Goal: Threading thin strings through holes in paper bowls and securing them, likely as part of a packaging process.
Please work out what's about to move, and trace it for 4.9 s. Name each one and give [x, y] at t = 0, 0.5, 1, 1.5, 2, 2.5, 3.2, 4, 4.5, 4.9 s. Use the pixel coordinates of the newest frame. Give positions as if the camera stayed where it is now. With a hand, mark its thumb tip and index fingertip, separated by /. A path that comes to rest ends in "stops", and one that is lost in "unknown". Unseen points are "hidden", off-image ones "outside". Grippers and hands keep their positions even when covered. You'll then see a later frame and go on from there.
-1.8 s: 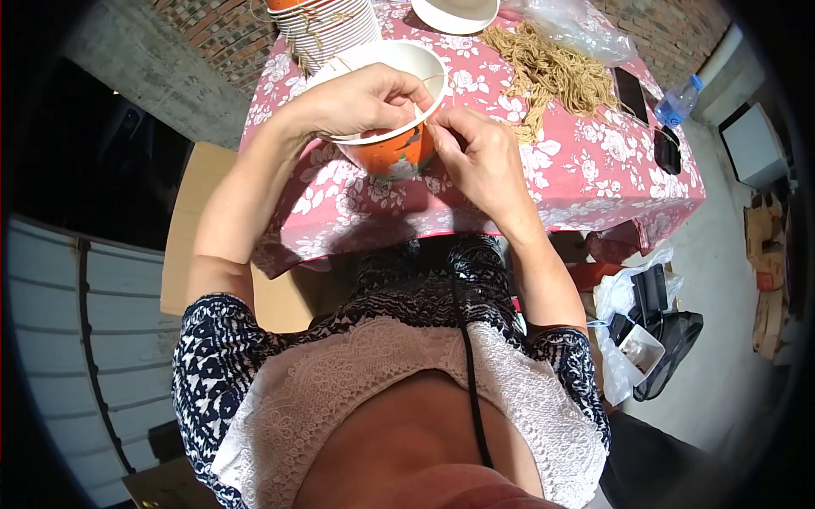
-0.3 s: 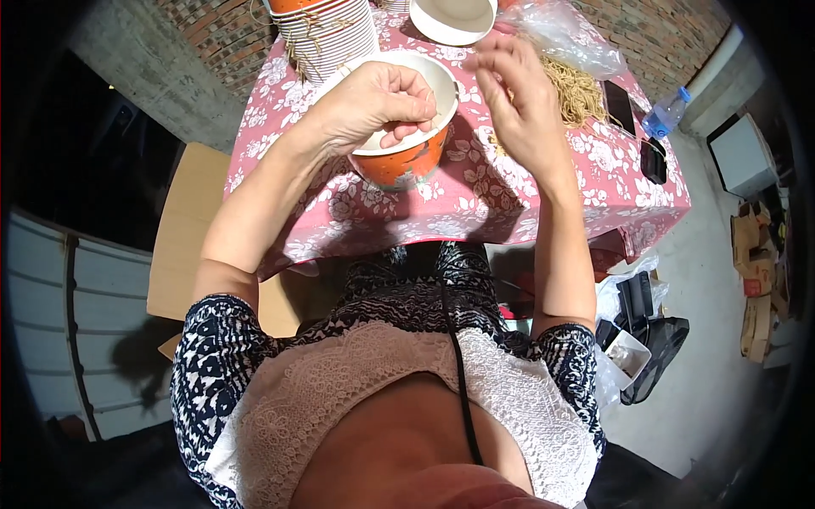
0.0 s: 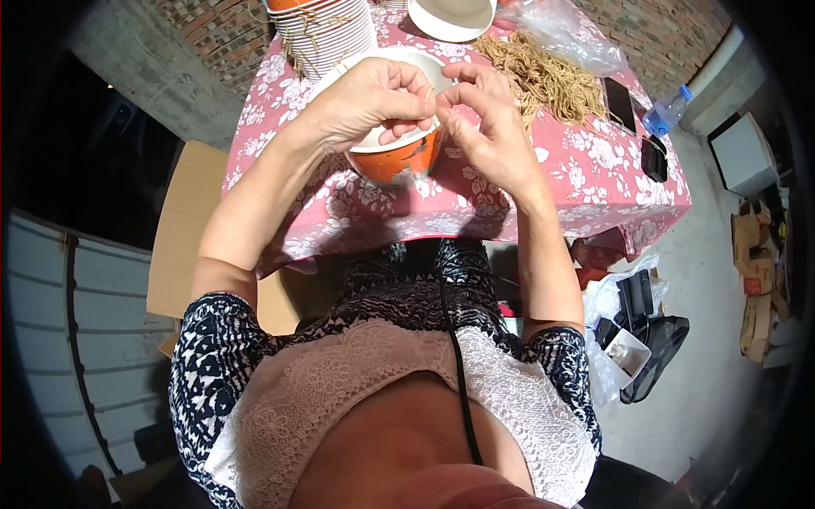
orange paper bowl with white inside: [392, 118] [389, 119] [390, 115] [391, 114] [389, 110] [389, 113] [395, 110] [397, 114] [413, 109] [402, 104]
thin tan string: [434, 112] [432, 113] [429, 104] [433, 104] [428, 106] [435, 106] [434, 121] [433, 129] [463, 94] [424, 51]
left hand: [434, 106]/[425, 111] [431, 111]/[420, 109] [416, 101]/[407, 103] [426, 101]/[416, 102] [422, 89]/[414, 93] [425, 103]/[429, 99] [414, 131]/[418, 125] [428, 134]/[433, 127] [366, 113]/[361, 109] [331, 101]/[326, 116]
right hand: [449, 114]/[445, 104] [448, 114]/[446, 109] [440, 113]/[431, 100] [436, 113]/[436, 106] [458, 143]/[461, 136] [439, 124]/[443, 118] [450, 124]/[455, 123] [449, 135]/[444, 136] [477, 138]/[479, 142] [540, 143]/[526, 137]

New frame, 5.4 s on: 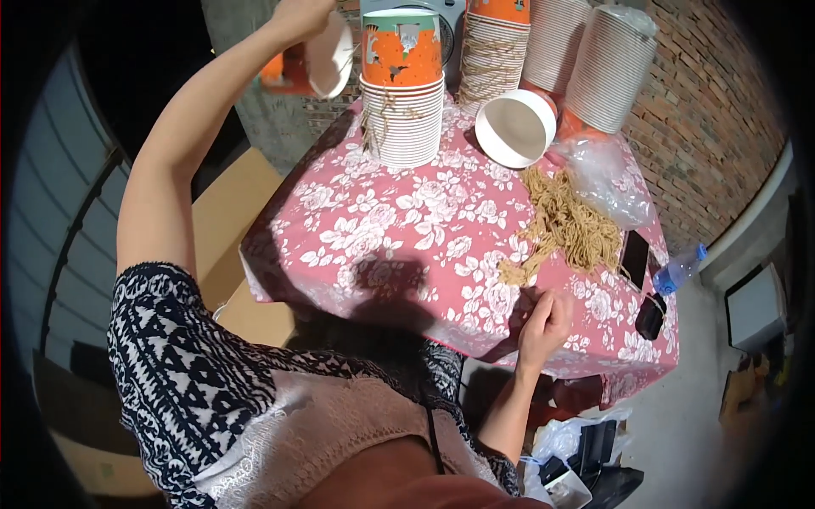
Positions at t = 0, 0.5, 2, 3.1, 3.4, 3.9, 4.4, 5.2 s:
orange paper bowl with white inside: [514, 130] [514, 130] [514, 130] [512, 137] [504, 144] [503, 139] [429, 213] [436, 220]
stack of orange paper bowls with strings: [402, 92] [402, 92] [391, 127] [377, 152] stops
left hand: [322, 17]/[317, 15] [444, 7]/[445, 4] [410, 70]/[425, 39] [503, 106]/[503, 101] [496, 115]/[494, 109] [475, 106]/[461, 128] [376, 170]/[363, 214] [386, 309]/[379, 329]
right hand: [550, 296]/[543, 297] [547, 299]/[539, 300] [545, 293]/[539, 295] [540, 298]/[537, 298] [541, 295]/[539, 294] [542, 296]/[538, 301] [562, 286]/[554, 286] [552, 238]/[551, 233]

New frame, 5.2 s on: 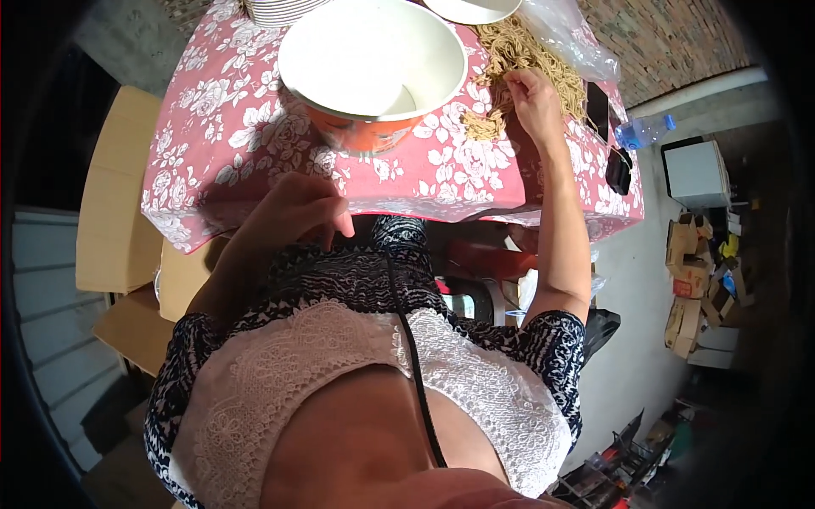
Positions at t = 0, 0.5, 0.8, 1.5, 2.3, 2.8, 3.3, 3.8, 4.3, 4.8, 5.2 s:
orange paper bowl with white inside: [372, 74] [372, 74] [372, 74] [372, 74] [381, 73] [376, 91] [360, 85] stops
thin tan string: hidden hidden [497, 82] [377, 220] [397, 169] [426, 153] [416, 156] [426, 142] [420, 132] [415, 121] [394, 113]
left hand: [343, 205]/[341, 231] [336, 196]/[337, 227] [336, 195]/[339, 228] [392, 200]/[397, 219] [317, 96]/[329, 69] [376, 151]/[400, 127] [405, 152]/[411, 150] [402, 93]/[403, 87] [405, 118]/[414, 106] [405, 107]/[386, 112] [390, 74]/[381, 92]
right hand: [511, 82]/[508, 78] [500, 78]/[504, 79] [497, 82]/[501, 83] [385, 228]/[391, 224] [415, 180]/[410, 168] [439, 163]/[438, 164] [428, 169]/[428, 159] [436, 154]/[432, 150] [428, 145]/[423, 145] [425, 149]/[426, 150] [433, 127]/[432, 124]

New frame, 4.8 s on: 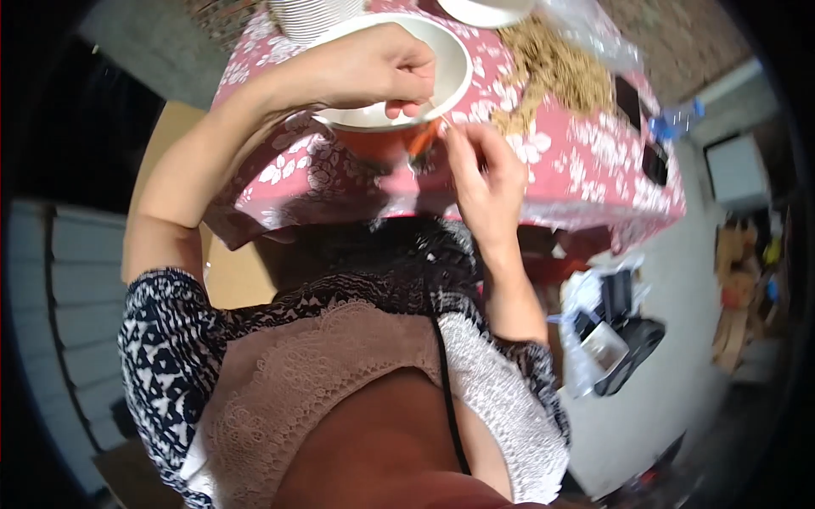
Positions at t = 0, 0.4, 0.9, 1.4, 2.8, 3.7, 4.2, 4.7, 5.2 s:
orange paper bowl with white inside: [392, 89] [387, 94] [391, 89] [378, 97] [382, 96] [394, 78] [395, 75] stops
thin tan string: [436, 112] [411, 102] [422, 94] [440, 130] [441, 78] [437, 71] [426, 100] [438, 102] [446, 107]
left hand: [424, 98]/[408, 104] [404, 68]/[399, 85] [405, 92]/[390, 98] [435, 87]/[431, 97] [429, 106]/[419, 96] [414, 82]/[412, 84] [415, 71]/[408, 71] [429, 96]/[422, 87] [434, 108]/[428, 99]
right hand: [448, 138]/[450, 140] [447, 112]/[446, 108] [418, 74]/[424, 73] [469, 139]/[472, 145] [461, 95]/[452, 80] [438, 100]/[438, 89] [445, 127]/[438, 113] [459, 93]/[447, 105] [460, 94]/[443, 106]

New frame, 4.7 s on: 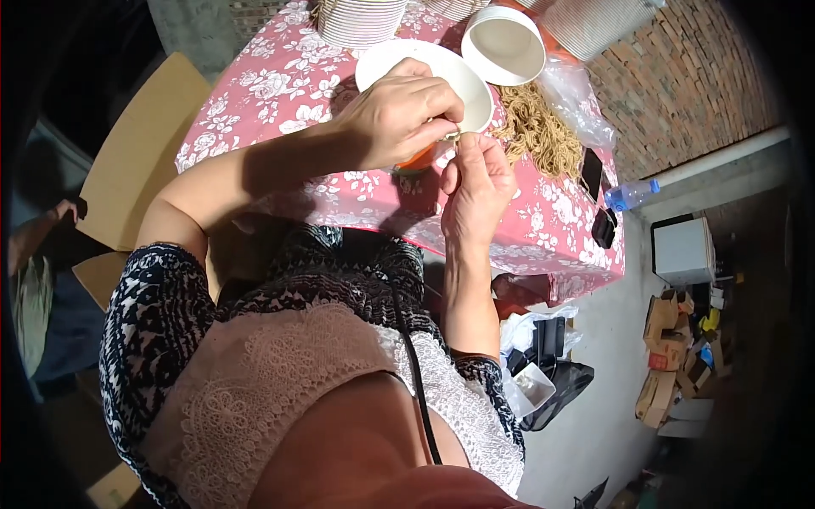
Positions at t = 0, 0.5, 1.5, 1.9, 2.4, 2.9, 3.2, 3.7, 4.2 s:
orange paper bowl with white inside: [423, 99] [423, 99] [411, 101] [430, 108] [437, 103] [442, 104] [442, 104] [432, 113] [433, 123]
thin tan string: [453, 136] [456, 142] [443, 146] [467, 79] [473, 88] [493, 165] [457, 167] [464, 135] [484, 153]
left hand: [448, 129]/[449, 121] [446, 141]/[445, 131] [334, 60]/[373, 62] [421, 126]/[423, 115] [465, 147]/[487, 129] [458, 167]/[457, 166] [434, 204]/[435, 203] [378, 127]/[390, 116] [461, 144]/[460, 129]
right hand: [471, 134]/[457, 141] [471, 135]/[452, 140] [486, 211]/[480, 214] [557, 182]/[533, 179] [561, 127]/[555, 128] [551, 161]/[560, 148] [450, 202]/[460, 178] [536, 158]/[529, 157] [510, 158]/[495, 149]

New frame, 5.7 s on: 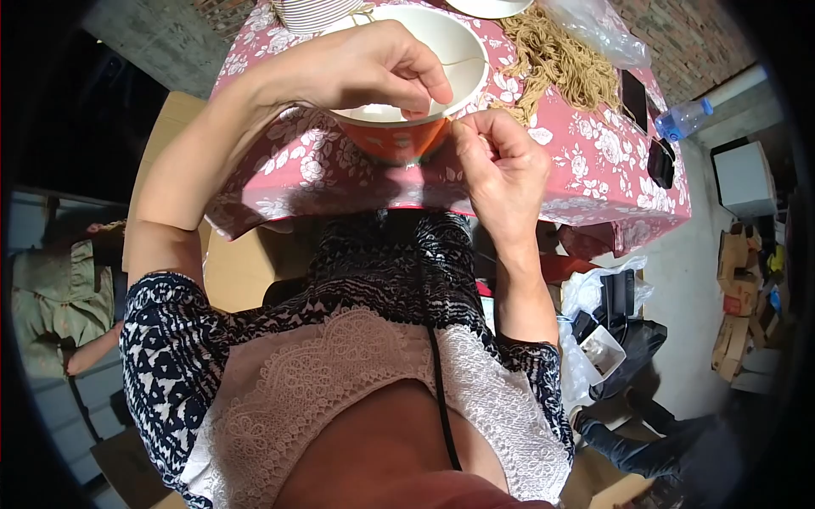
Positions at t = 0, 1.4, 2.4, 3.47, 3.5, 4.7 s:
orange paper bowl with white inside: [401, 87] [400, 87] [398, 87] [411, 68] [411, 67] [408, 74]
thin tan string: [455, 112] [463, 66] [461, 99] [455, 74] [454, 75] [437, 81]
left hand: [430, 106]/[436, 102] [463, 84]/[468, 81] [463, 94]/[452, 86] [443, 73]/[438, 70] [443, 72]/[439, 71] [415, 100]/[415, 96]
right hand: [459, 129]/[460, 135] [463, 68]/[460, 13] [479, 102]/[479, 94] [456, 92]/[458, 80] [459, 91]/[464, 80] [463, 100]/[469, 96]

